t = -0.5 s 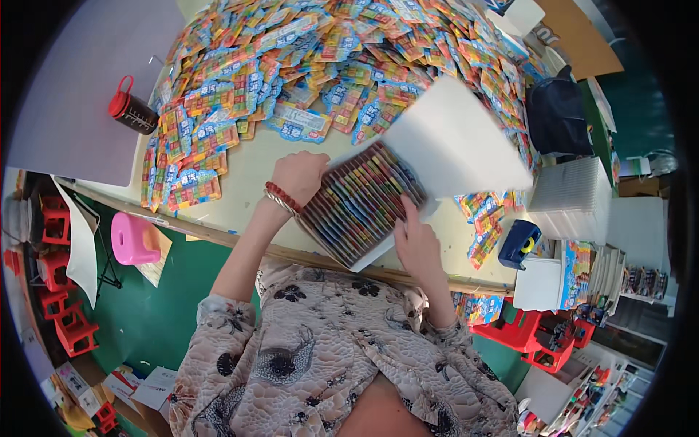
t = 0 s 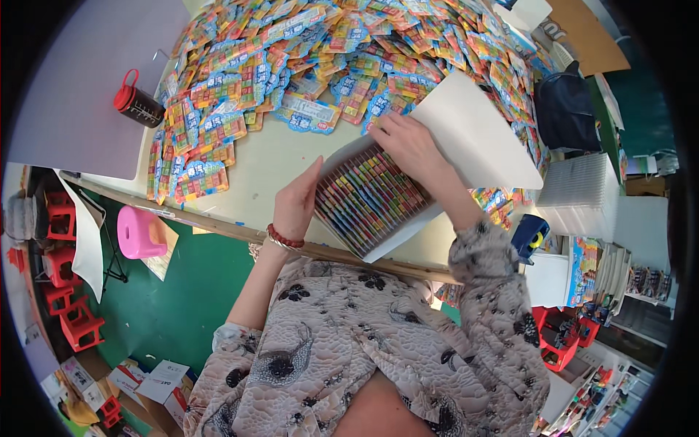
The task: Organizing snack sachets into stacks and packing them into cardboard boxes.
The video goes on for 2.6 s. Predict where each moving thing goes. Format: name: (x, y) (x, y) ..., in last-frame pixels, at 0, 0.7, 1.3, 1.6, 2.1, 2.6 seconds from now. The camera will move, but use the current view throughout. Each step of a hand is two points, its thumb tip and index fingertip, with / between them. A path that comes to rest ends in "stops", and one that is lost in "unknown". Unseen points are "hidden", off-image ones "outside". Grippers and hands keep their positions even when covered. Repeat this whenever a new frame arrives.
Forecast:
left hand: (314, 186)/(321, 161) (332, 169)/(333, 156) (361, 162)/(364, 155) (358, 164)/(359, 154) (330, 189)/(330, 168) (360, 232)/(361, 196)
right hand: (386, 141)/(377, 127) (387, 148)/(385, 146) (376, 150)/(372, 144) (372, 152)/(373, 145) (383, 144)/(386, 135) (428, 235)/(426, 221)

